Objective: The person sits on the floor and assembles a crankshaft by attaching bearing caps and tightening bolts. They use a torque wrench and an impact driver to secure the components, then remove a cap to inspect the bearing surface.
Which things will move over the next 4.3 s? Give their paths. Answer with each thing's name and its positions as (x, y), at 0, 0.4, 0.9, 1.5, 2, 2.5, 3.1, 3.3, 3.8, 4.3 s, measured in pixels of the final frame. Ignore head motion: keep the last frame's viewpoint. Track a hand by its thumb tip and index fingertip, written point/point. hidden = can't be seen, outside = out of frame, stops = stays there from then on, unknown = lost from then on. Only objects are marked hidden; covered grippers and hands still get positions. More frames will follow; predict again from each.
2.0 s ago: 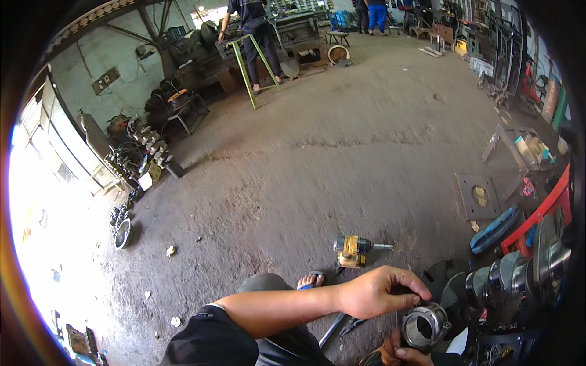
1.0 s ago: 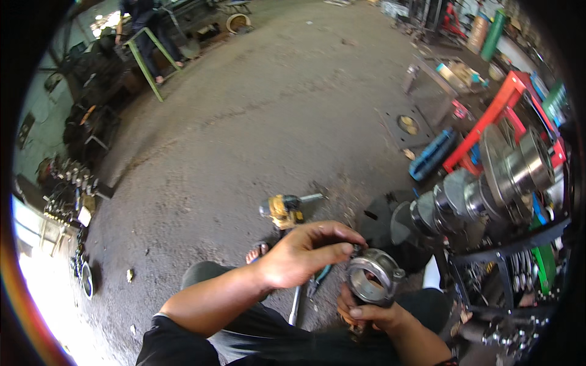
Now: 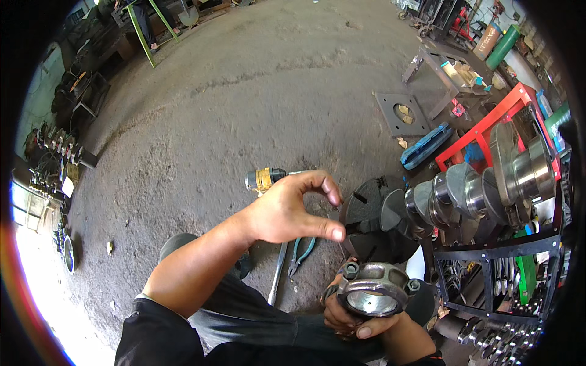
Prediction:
steel connecting rod: (372, 295) (371, 296) (371, 290) (358, 283) (350, 277) (322, 274) (325, 281) (330, 287) (320, 260) (318, 265)
left hand: (343, 259)/(343, 208) (331, 287)/(342, 233) (341, 263)/(335, 233) (331, 260)/(326, 244) (330, 255)/(327, 244) (338, 262)/(298, 260) (338, 283)/(295, 278) (335, 297)/(295, 292) (332, 268)/(321, 246) (332, 267)/(323, 247)
right hand: (358, 337)/(351, 321) (355, 337)/(348, 320) (359, 333)/(350, 319) (343, 322)/(335, 311) (331, 318)/(327, 307) (309, 322)/(314, 320) (314, 333)/(322, 330) (319, 339)/(320, 335) (303, 313)/(308, 311) (304, 312)/(304, 307)

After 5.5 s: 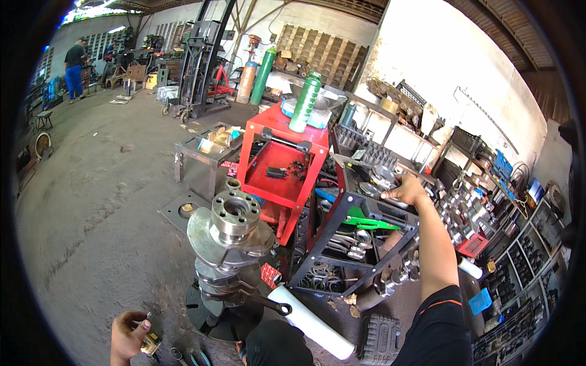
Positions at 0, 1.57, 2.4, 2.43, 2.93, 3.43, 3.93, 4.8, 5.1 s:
steel crankshaft: (227, 247) (227, 247) (227, 247) (227, 247) (231, 250) (215, 259) (185, 245) (168, 228) (169, 231)
steel connecting rod: hidden hidden hidden hidden hidden (273, 190) (259, 176) (168, 303) (163, 300)
dark steel connecting rod: (266, 301) (266, 301) (266, 301) (266, 301) (266, 301) (271, 300) (238, 303) hidden hidden
round black lathe chuck: (223, 313) (223, 313) (223, 313) (223, 313) (223, 313) (210, 309) (192, 296) (203, 297) (209, 298)
left hand: (148, 322)/(143, 320) (165, 316)/(160, 316) (167, 329)/(157, 322) (170, 330)/(159, 322) (192, 290)/(189, 285) (211, 278)/(211, 268) (187, 238)/(197, 238) (158, 270)/(144, 255) (163, 269)/(150, 253)
right hand: (383, 199)/(396, 183) (376, 200)/(382, 183) (302, 252)/(302, 242) (299, 251)/(297, 241) (263, 238)/(249, 236) (272, 242)/(264, 237) (254, 245)/(246, 241) (206, 225)/(192, 225) (208, 221)/(194, 220)

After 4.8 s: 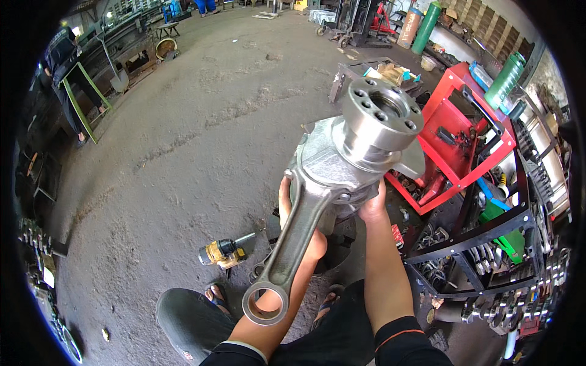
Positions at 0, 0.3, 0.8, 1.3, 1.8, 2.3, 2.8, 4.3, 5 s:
steel crankshaft: (353, 160) (350, 164) (349, 160) (346, 159) (341, 162) (320, 161) (323, 168) (365, 189) (351, 154)
steel connecting rod: (291, 242) (286, 236) (284, 218) (285, 212) (267, 230) (225, 173) (356, 159) (363, 152) (363, 152)
round black lathe chuck: (330, 242) (335, 247) (334, 253) (331, 252) (326, 250) (306, 247) (311, 251) (301, 235) (301, 235)
left hand: (309, 209)/(290, 179) (312, 206)/(302, 179) (344, 219)/(294, 187) (338, 221)/(294, 180) (334, 227)/(306, 184) (295, 233)/(263, 169) (237, 249)/(246, 243) (242, 266)/(223, 269) (246, 241)/(248, 237)
right hand: (377, 167)/(358, 158) (383, 163)/(361, 153) (384, 151)/(364, 142) (379, 150)/(360, 141) (389, 158)/(369, 145) (380, 160)/(358, 146) (469, 190)/(423, 146) (364, 183)/(363, 176) (352, 202)/(358, 190)

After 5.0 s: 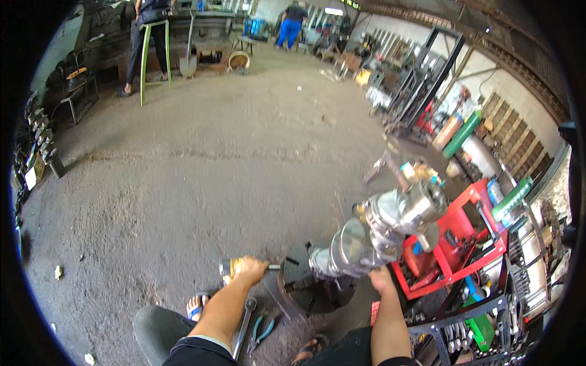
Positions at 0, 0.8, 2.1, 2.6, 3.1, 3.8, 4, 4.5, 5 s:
yellow impact driver: (236, 268) (239, 271) (248, 237) stops
long steel socket: (274, 267) (289, 256) (299, 325) (307, 311) (306, 321) (312, 270) (311, 272) (302, 307) (307, 316)
chrome torque wrench: (244, 329) hidden (243, 318) (233, 307) (234, 306) (249, 288) (256, 272) (260, 308) (265, 313)
left hand: (262, 269)/(263, 267) (287, 262)/(280, 255) (250, 327)/(239, 322) (240, 315)/(230, 311) (239, 325)/(229, 316) (272, 274)/(272, 287) (280, 275)/(281, 283) (280, 310)/(289, 316) (282, 311)/(291, 319)
right hand: (365, 269)/(371, 262) (315, 314)/(323, 295) (312, 327)/(307, 323) (313, 316)/(314, 310) (311, 327)/(309, 319) (311, 278)/(316, 264) (314, 279)/(319, 271) (300, 313)/(298, 307) (311, 333)/(303, 312)

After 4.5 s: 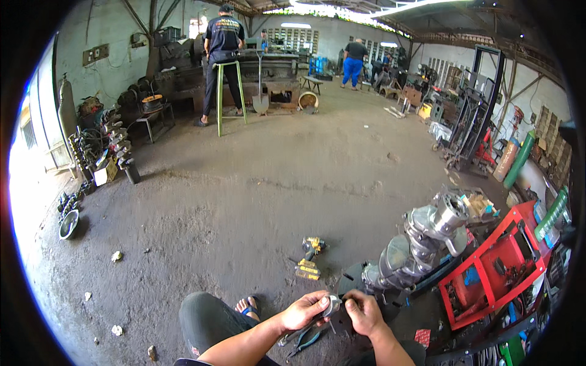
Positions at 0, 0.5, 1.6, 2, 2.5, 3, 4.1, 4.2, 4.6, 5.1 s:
dark steel connecting rod: hidden hidden hidden hidden hidden (407, 294) (396, 300) (396, 299) (396, 297) (387, 294)
long steel socket: (346, 301) (349, 308) hidden hidden hidden (348, 282) (349, 280) (346, 280) (336, 280) (333, 277)
chrome torque wrench: (309, 320) (319, 317) (348, 312) (370, 299) (320, 275) (311, 299) (313, 294) (312, 294) (303, 301) (297, 299)
left hand: (328, 296)/(334, 306) (329, 297)/(335, 311) (324, 293)/(326, 306) (321, 303)/(316, 291) (274, 271)/(266, 264) (297, 320)/(288, 325) (301, 315)/(288, 318) (299, 317)/(288, 320) (289, 327)/(280, 336) (281, 334)/(272, 337)
right hand: (343, 302)/(343, 302) (348, 316)/(346, 308) (394, 301)/(404, 283) (461, 289)/(453, 283) (485, 286)/(461, 276) (403, 298)/(410, 289) (392, 303)/(403, 300) (392, 302)/(404, 299) (391, 300)/(402, 294) (385, 298)/(398, 296)

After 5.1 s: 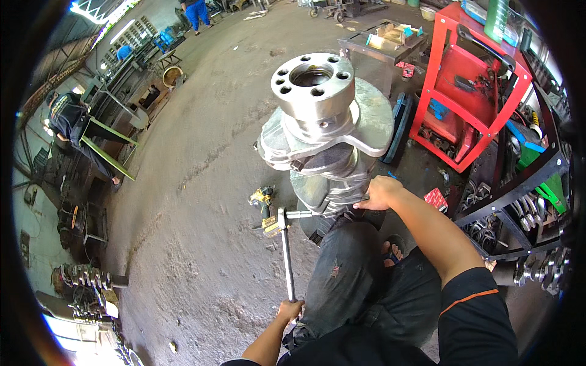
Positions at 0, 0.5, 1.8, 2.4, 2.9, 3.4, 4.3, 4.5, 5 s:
long steel socket: (299, 214) (298, 213) (298, 211) (310, 204) (299, 210) (287, 210) (292, 193) (301, 188) hidden
chrome torque wrench: (287, 261) (260, 278) (265, 272) (296, 249) (276, 271) (281, 269) (275, 258) (288, 248) (285, 240)
left hand: (303, 300)/(300, 308) (250, 333)/(247, 334) (266, 323)/(263, 327) (306, 289)/(301, 288) (278, 322)/(273, 323) (298, 304)/(295, 313) (286, 291)/(280, 298) (300, 289)/(292, 292) (302, 270)/(297, 271)

